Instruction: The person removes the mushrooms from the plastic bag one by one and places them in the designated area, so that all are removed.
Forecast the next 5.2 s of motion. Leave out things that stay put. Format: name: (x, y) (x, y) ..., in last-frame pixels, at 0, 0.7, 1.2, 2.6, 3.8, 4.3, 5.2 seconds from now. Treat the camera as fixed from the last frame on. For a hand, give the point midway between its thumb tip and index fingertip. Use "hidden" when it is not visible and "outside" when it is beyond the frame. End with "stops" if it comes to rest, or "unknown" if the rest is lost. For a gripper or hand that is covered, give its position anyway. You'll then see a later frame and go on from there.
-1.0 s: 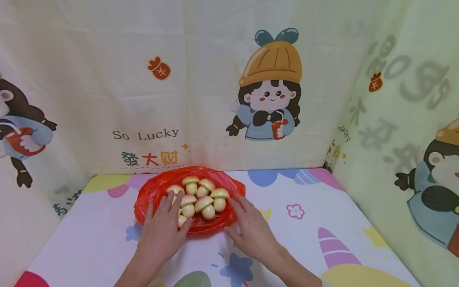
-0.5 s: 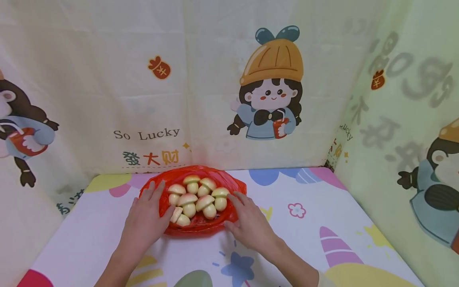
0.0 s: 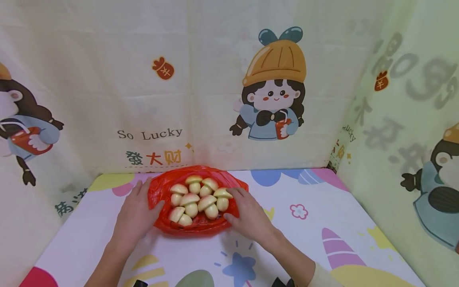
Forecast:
right hand: (224, 205) (221, 198) (220, 196) (219, 198) (220, 197) (221, 196) (223, 191)

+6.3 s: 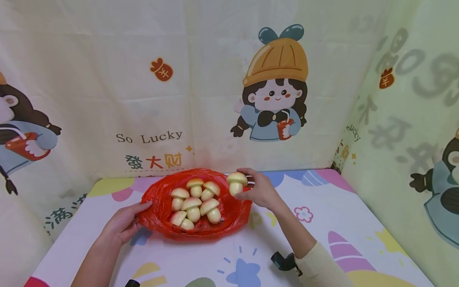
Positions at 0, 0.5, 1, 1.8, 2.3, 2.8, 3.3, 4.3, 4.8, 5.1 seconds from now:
cream toy mushroom: (237, 183) (244, 178) (250, 175) (257, 175) (259, 177) (261, 180) (262, 184) (262, 188) stops
right hand: (235, 184) (242, 179) (249, 176) (257, 176) (259, 179) (260, 182) (261, 186) (263, 190) stops

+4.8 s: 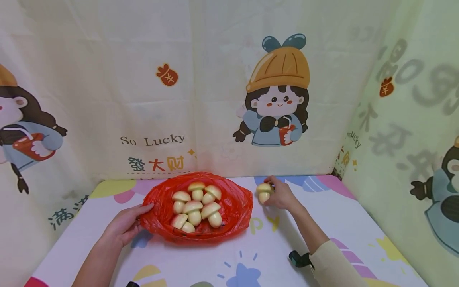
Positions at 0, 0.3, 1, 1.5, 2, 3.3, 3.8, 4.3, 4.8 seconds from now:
right hand: (264, 194) (264, 195) (265, 192) (262, 185) (257, 183) (240, 189) (231, 194) (223, 202) (218, 207)

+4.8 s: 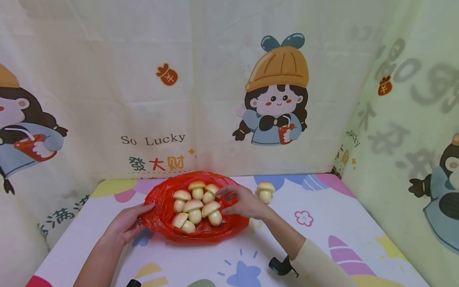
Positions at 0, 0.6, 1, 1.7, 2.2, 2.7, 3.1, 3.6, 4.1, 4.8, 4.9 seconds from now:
cream toy mushroom: (213, 213) (213, 213) (213, 212) (213, 213) (214, 213) (214, 213) (215, 212) (217, 209) (221, 205) (227, 199) (229, 198)
right hand: (219, 205) (214, 209) (210, 211) (209, 214) (209, 214) (209, 214) (211, 212) (213, 209) (217, 204) (225, 198) (226, 198)

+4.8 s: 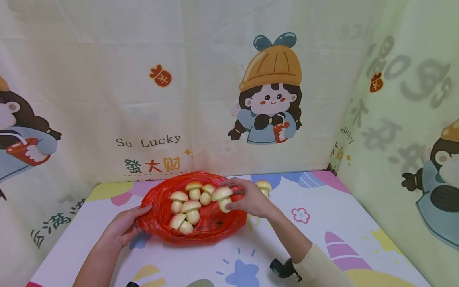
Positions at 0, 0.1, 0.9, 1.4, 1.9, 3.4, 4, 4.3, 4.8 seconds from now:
cream toy mushroom: (224, 199) (225, 198) (235, 192) (242, 188) (250, 185) (276, 190) (280, 197) (278, 199) (277, 199)
right hand: (222, 198) (223, 197) (234, 191) (242, 186) (250, 183) (277, 188) (281, 196) (279, 199) (278, 200)

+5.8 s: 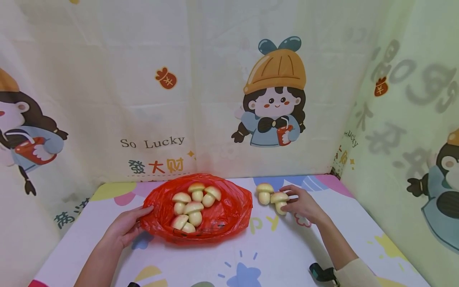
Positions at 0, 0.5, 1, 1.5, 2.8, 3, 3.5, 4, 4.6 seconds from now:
right hand: (280, 202) (282, 200) (283, 191) (281, 187) (259, 186) (255, 186) (246, 189) (236, 190) (226, 190)

